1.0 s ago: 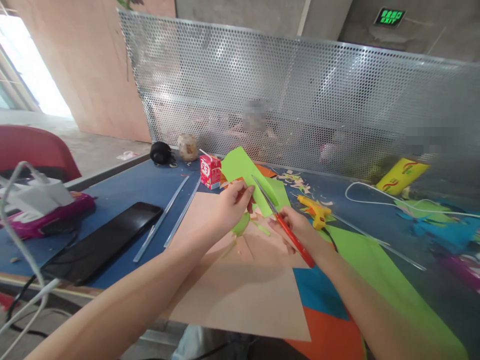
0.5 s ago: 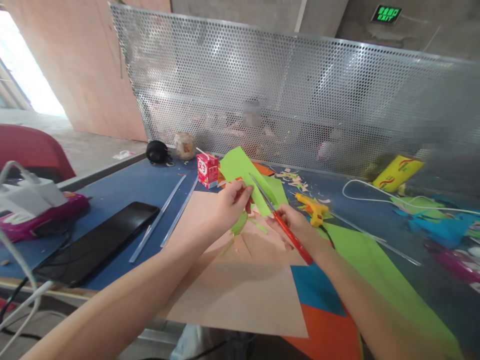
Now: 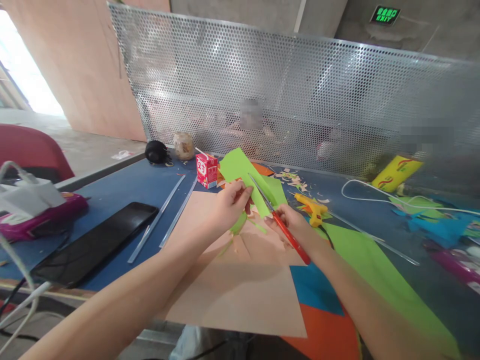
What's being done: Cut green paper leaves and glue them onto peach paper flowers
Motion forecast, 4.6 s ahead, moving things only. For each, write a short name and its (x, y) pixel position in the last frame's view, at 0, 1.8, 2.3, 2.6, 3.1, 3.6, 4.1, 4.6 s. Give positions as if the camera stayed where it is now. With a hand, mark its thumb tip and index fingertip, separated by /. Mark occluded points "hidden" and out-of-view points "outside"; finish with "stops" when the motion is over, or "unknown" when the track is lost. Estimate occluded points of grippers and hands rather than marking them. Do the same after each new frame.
large green paper piece: (240, 172) (246, 175) (248, 174) (244, 175) (227, 152) (250, 167) (258, 176) (255, 176)
left hand: (254, 188)/(249, 202) (257, 192)/(251, 204) (236, 175)/(235, 174) (242, 182)/(241, 183) (225, 169)/(221, 170) (244, 182)/(242, 184) (261, 191)/(257, 195) (258, 191)/(255, 193)

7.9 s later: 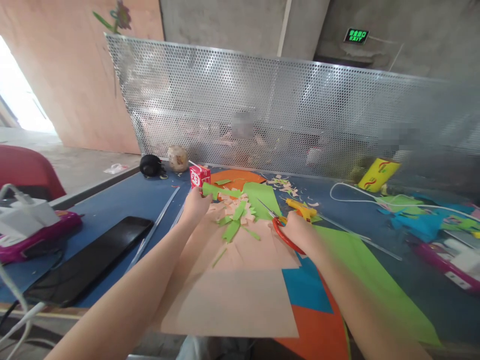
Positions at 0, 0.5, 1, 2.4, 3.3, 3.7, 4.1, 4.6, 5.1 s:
large green paper piece: (215, 191) (208, 202) (191, 208) stops
small green paper strip: (239, 211) (239, 211) (239, 211) (275, 193) (281, 193) (280, 191) (276, 188) (265, 197) (274, 191)
peach paper flower with green center and leaves: (240, 215) (240, 215) (240, 215) (245, 217) (241, 189) (243, 195) (243, 199) (274, 237) (259, 212)
left hand: (211, 196)/(209, 193) (196, 209)/(196, 206) (237, 210)/(234, 205) (243, 219)/(236, 206) (239, 195)/(237, 192) (243, 202)/(235, 200) (245, 206)/(241, 201) (273, 243)/(274, 239) (267, 217)/(252, 217)
right hand: (270, 224)/(284, 223) (272, 227)/(284, 221) (251, 211)/(250, 204) (271, 200)/(272, 194) (274, 197)/(274, 191) (271, 197)/(273, 190) (270, 198)/(271, 190) (266, 204)/(265, 199) (268, 202)/(275, 196)

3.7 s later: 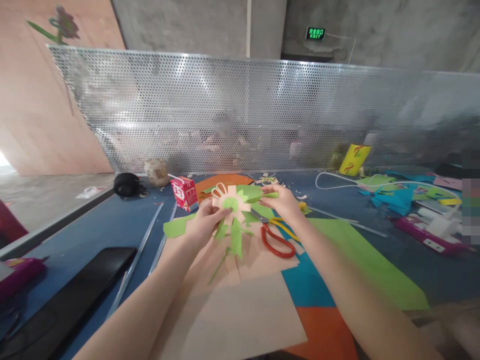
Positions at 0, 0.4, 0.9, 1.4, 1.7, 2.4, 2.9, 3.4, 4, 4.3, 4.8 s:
small green paper strip: (266, 195) (263, 192) (255, 206) (264, 197) (264, 190) (253, 192) (257, 188) (254, 190) (247, 193) (246, 198) (241, 202)
peach paper flower with green center and leaves: (230, 204) (232, 208) (268, 245) (249, 222) (240, 209) (233, 210) (237, 214) (239, 223) (238, 224) (237, 224) (239, 230)
left hand: (232, 210)/(224, 208) (235, 214)/(230, 209) (268, 249)/(269, 243) (257, 223)/(243, 225) (244, 215)/(237, 213) (234, 207)/(228, 212) (233, 208)/(226, 198) (241, 222)/(237, 219) (240, 220)/(231, 218) (239, 220)/(226, 217) (241, 224)/(236, 217)
right hand: (261, 199)/(261, 191) (260, 200)/(260, 192) (256, 207)/(254, 202) (258, 204)/(264, 198) (256, 197)/(262, 189) (248, 202)/(252, 190) (249, 202)/(253, 192) (250, 197)/(252, 196) (246, 203)/(247, 202) (245, 205)/(243, 199) (244, 212)/(247, 208)

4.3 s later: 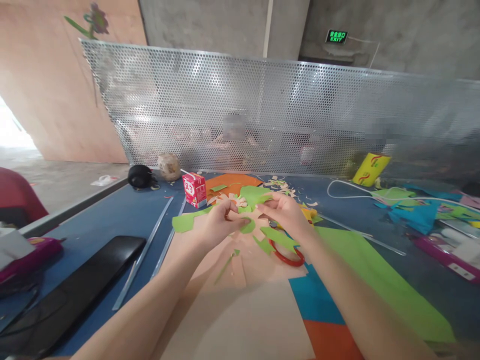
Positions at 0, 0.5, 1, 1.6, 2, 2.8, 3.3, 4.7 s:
small green paper strip: (260, 200) (254, 207) (253, 208) (260, 208) (257, 205) (253, 205) stops
left hand: (249, 221)/(236, 217) (251, 226)/(246, 218) (254, 223)/(245, 218) (252, 220)/(243, 225) (253, 221)/(245, 197) (255, 220)/(246, 217) (255, 220)/(247, 224) (251, 221)/(246, 223)
right hand: (257, 207)/(255, 200) (254, 213)/(258, 210) (257, 212)/(255, 208) (262, 200)/(261, 206) (262, 205)/(262, 201) (261, 204)/(257, 206) stops

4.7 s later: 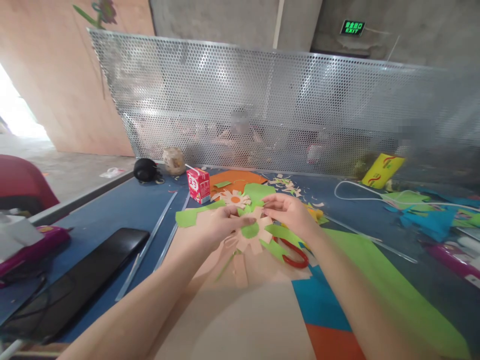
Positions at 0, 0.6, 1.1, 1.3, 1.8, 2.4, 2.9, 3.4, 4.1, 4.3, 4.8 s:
small green paper strip: (256, 205) (257, 209) (256, 221) (255, 218) (257, 217) (265, 218) (274, 219) (276, 219) (252, 208) (226, 186) (219, 185)
peach paper flower with green center and leaves: (250, 229) (249, 238) (247, 247) stops
left hand: (255, 219)/(249, 221) (256, 229)/(248, 224) (251, 229)/(252, 222) (254, 226)/(254, 208) (256, 213)/(260, 219) (252, 231)/(245, 222) (249, 224)/(243, 210) unknown
right hand: (263, 211)/(261, 203) (264, 205)/(263, 204) (259, 216)/(257, 215) (260, 215)/(258, 214) (259, 218)/(258, 216) (269, 213)/(269, 215) (277, 211)/(278, 214) (278, 211)/(277, 212) (273, 200)/(274, 203) (297, 214)/(305, 217) (306, 212)/(309, 214)

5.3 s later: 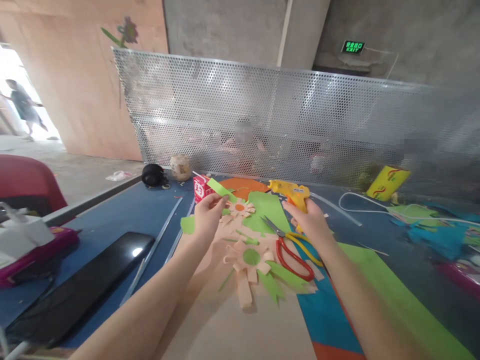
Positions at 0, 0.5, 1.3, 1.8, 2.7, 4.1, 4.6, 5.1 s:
small green paper strip: (221, 189) (225, 192) (225, 193) (226, 194) (233, 197) (236, 197) (228, 192) (232, 185)
peach paper flower with green center and leaves: (251, 257) (251, 257) (251, 257) (251, 257) (251, 257) (250, 262) (246, 255) (253, 232)
yellow hot glue gun: (292, 191) (272, 201) (270, 202) (273, 200) (292, 197) (309, 227) (309, 227) hidden
left hand: (229, 197)/(226, 202) (234, 199)/(229, 205) (233, 199)/(229, 206) (234, 200)/(230, 206) (240, 202)/(233, 206) (244, 205)/(238, 210) (237, 198)/(229, 205) (240, 198)/(239, 199)
right hand: (284, 202)/(290, 204) (274, 216)/(286, 208) (273, 216)/(283, 209) (276, 215)/(285, 207) (288, 208)/(295, 205) (259, 268)/(269, 255) (256, 247)/(256, 245) (269, 224)/(264, 222)

